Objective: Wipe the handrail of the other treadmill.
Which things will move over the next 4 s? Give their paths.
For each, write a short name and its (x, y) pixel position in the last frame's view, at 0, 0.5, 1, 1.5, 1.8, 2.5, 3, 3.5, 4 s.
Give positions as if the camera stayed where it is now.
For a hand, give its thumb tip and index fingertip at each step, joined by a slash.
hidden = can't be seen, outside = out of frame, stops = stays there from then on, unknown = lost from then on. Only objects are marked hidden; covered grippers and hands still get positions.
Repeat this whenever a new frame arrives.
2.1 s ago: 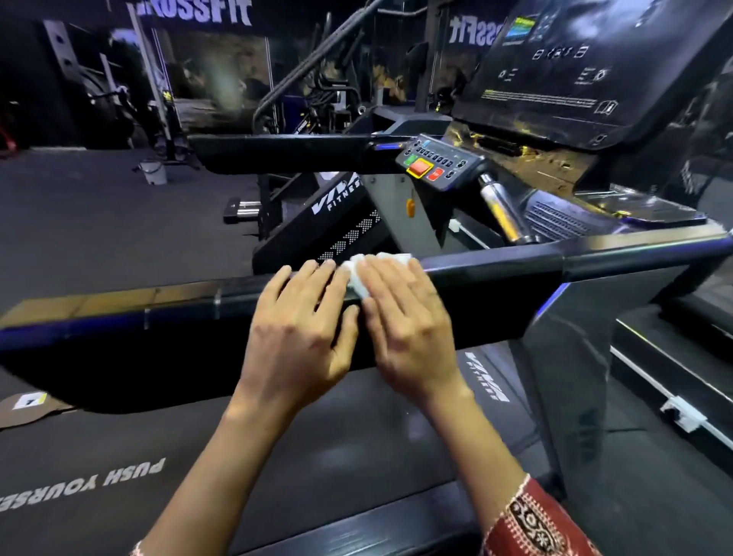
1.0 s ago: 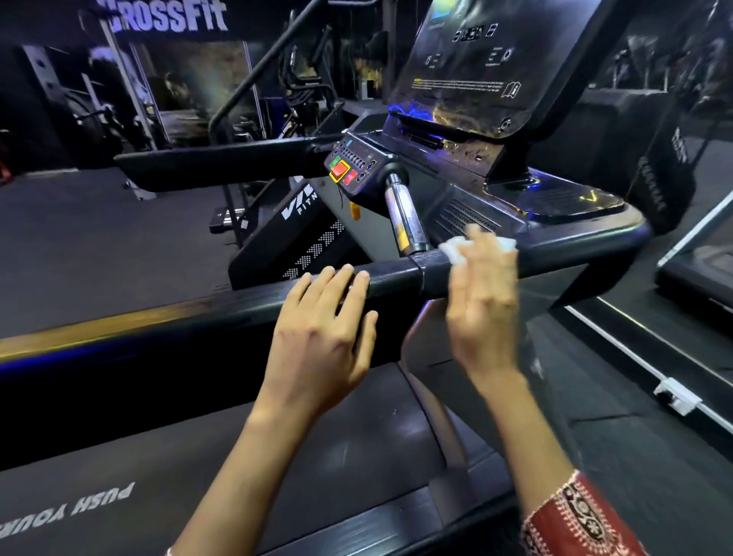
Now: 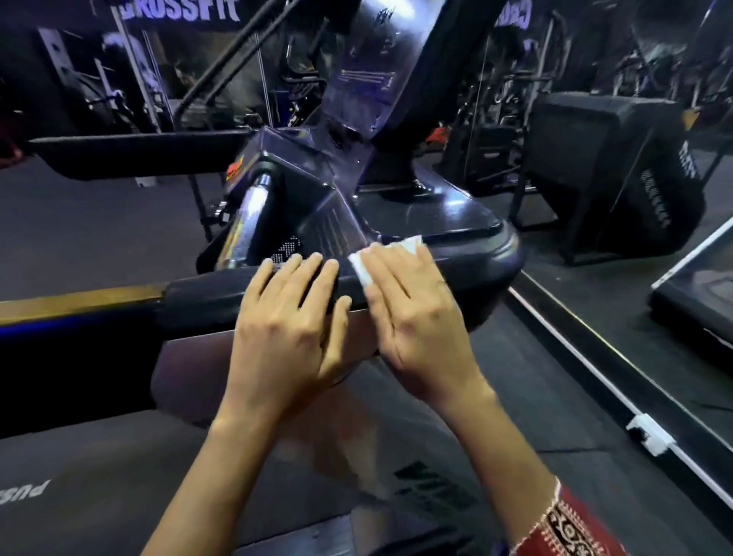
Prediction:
white cleaning wipe: (384, 258) (489, 241) (505, 236) (479, 294) (473, 292) (421, 318) (291, 311) (272, 311) (281, 350)
left hand: (335, 292)/(321, 260) (437, 274)/(415, 246) (452, 268)/(428, 235) (422, 295)/(414, 255) (402, 310)/(402, 267) (275, 357)/(273, 314) (226, 360)/(222, 316) (223, 355)/(211, 302) (159, 370)/(135, 319)
right hand: (375, 280)/(368, 256) (509, 251)/(484, 228) (524, 246)/(508, 219) (446, 328)/(473, 286) (443, 318)/(482, 279) (382, 333)/(423, 298) (278, 340)/(299, 295) (278, 350)/(277, 302) (270, 384)/(273, 336)

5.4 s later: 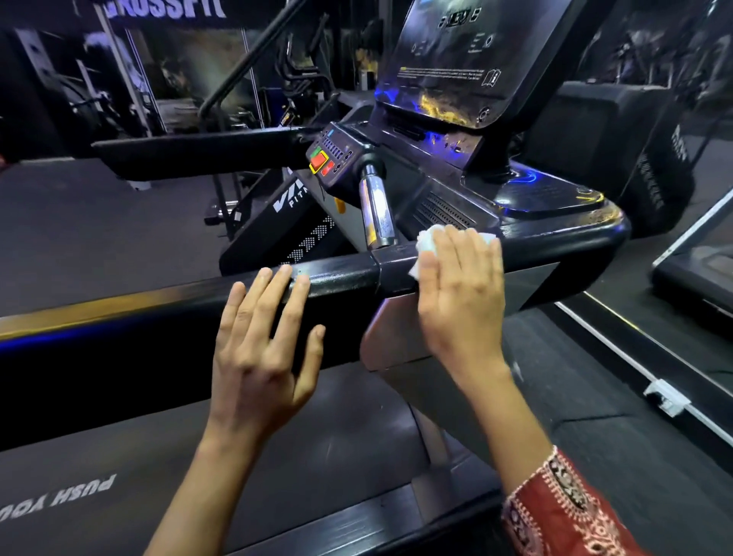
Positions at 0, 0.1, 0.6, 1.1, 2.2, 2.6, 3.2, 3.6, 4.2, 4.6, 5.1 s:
white cleaning wipe: (441, 245) (399, 252) (356, 259) (260, 290) (188, 330) (266, 347) (281, 348) (199, 360) (82, 391) outside outside
left hand: (310, 316)/(294, 272) (317, 311)/(299, 268) (312, 311)/(298, 268) (192, 350)/(178, 303) (38, 393)/outside (133, 402)/(100, 363) (227, 382)/(222, 341) (126, 412)/(95, 374) outside outside outside
right hand: (430, 244)/(435, 234) (375, 260)/(373, 245) (348, 269)/(345, 255) (253, 314)/(257, 273) (188, 351)/(188, 300) (261, 362)/(270, 325) (274, 369)/(270, 332) (188, 386)/(184, 346) (86, 405)/(75, 369) outside outside

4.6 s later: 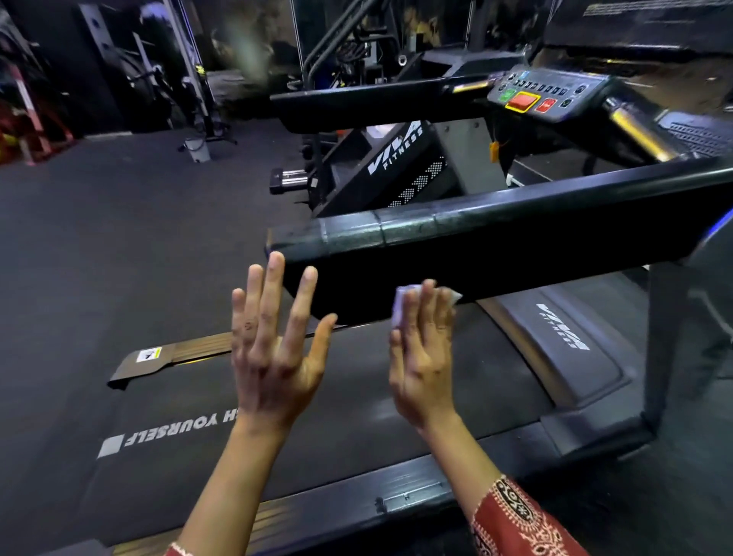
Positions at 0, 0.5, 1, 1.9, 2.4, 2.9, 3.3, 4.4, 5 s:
white cleaning wipe: (416, 303) (344, 253) (427, 203) (590, 224) (520, 244) (461, 219) (338, 218) (449, 256) (526, 215)
left hand: (323, 306)/(300, 267) (300, 294)/(277, 246) (363, 252)/(348, 220) (504, 261)/(502, 216) (448, 288)/(453, 245) (361, 295)/(349, 254) (313, 291)/(282, 253) (354, 290)/(336, 251) (480, 263)/(482, 221)
right hand: (399, 319)/(414, 281) (324, 268)/(322, 225) (421, 195)/(422, 196) (562, 250)/(595, 203) (494, 272)/(527, 225) (449, 248)/(469, 197) (345, 225)/(344, 213) (441, 272)/(463, 223) (522, 243)/(525, 197)

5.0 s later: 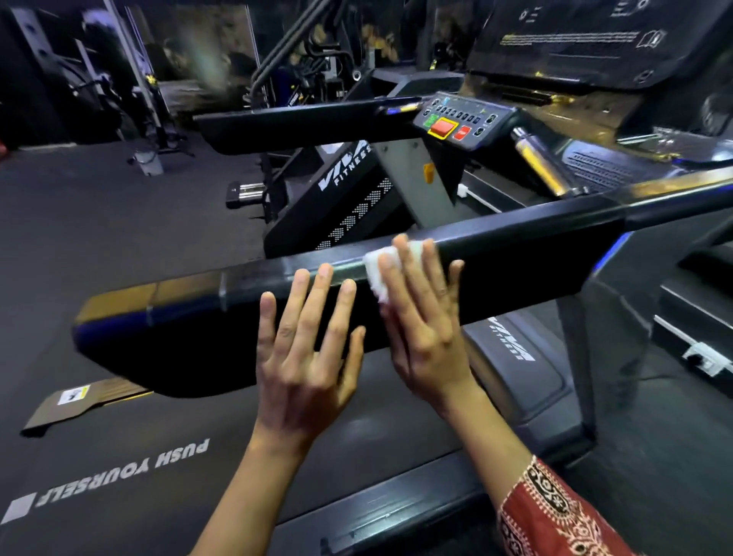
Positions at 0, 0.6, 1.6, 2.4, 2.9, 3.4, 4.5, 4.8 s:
white cleaning wipe: (394, 266) outside hidden hidden hidden hidden hidden hidden
left hand: (350, 319)/(340, 277) outside outside unknown
right hand: (394, 295)/(390, 248) outside unknown

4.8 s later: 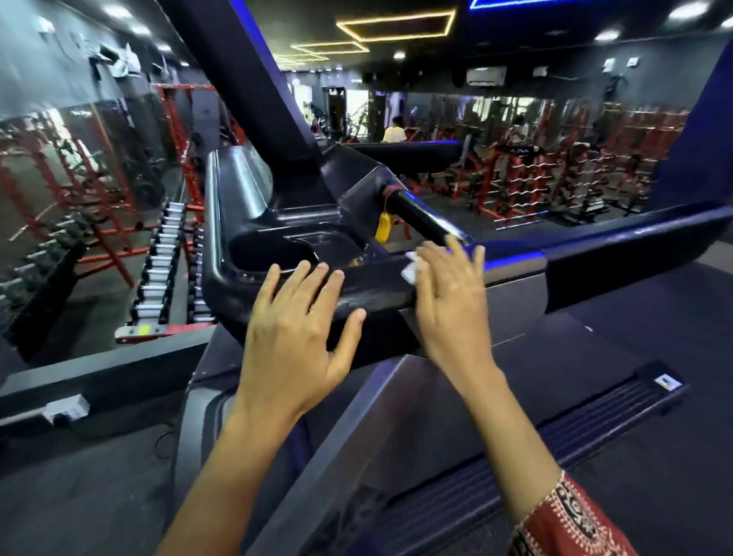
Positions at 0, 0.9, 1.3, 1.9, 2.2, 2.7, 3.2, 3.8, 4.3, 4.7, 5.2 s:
white cleaning wipe: (419, 268) (381, 324) (347, 344) (399, 316) (359, 314) (381, 326) (448, 299) (535, 309) (514, 336) (501, 317) (531, 254)
left hand: (351, 305)/(330, 272) (348, 352)/(346, 310) (288, 366)/(278, 325) (270, 365)/(252, 324) (266, 358)/(246, 312) (331, 354)/(327, 312) (400, 337)/(400, 299) (451, 323)/(452, 289) (465, 323)/(466, 289) (466, 320)/(467, 283) (459, 295)/(448, 264)
right hand: (422, 259)/(413, 251) (396, 342)/(405, 303) (354, 365)/(369, 328) (362, 328)/(388, 284) (346, 330)/(360, 288) (373, 346)/(395, 299) (448, 316)/(464, 279) (527, 324)/(557, 294) (516, 343)/(534, 310) (500, 324)/(520, 290) (535, 259)/(528, 233)

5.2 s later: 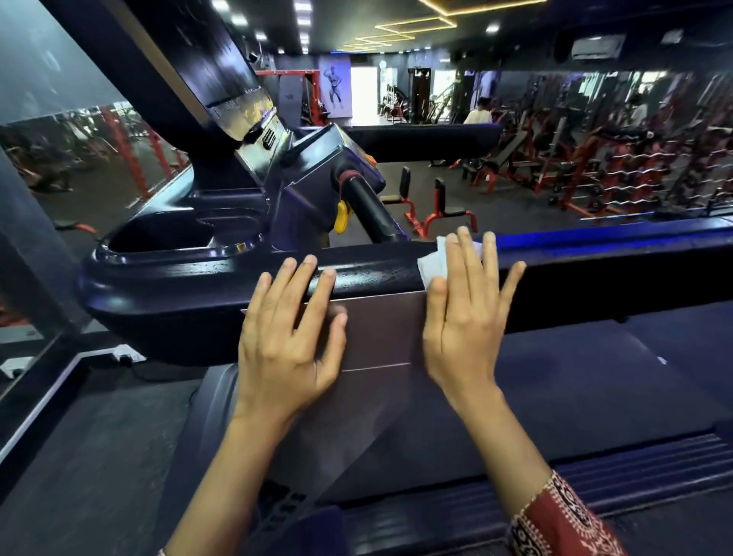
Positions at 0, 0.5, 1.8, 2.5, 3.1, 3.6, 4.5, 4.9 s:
white cleaning wipe: (444, 263) (409, 252) (513, 250) (657, 240) (484, 293) (502, 314) (608, 290) (627, 289)
left hand: (332, 302)/(322, 264) (345, 292)/(332, 254) (506, 271)/(489, 239) (538, 284)/(533, 241) (455, 324)/(452, 278) (415, 329)/(415, 286) (472, 317)/(475, 272) (518, 307)/(524, 263)
right hand: (438, 269)/(451, 236) (401, 250)/(405, 240) (531, 249)/(514, 233) (645, 253)/(652, 223) (488, 327)/(499, 288) (495, 331)/(507, 294) (596, 295)/(629, 265) (623, 297)/(657, 262)

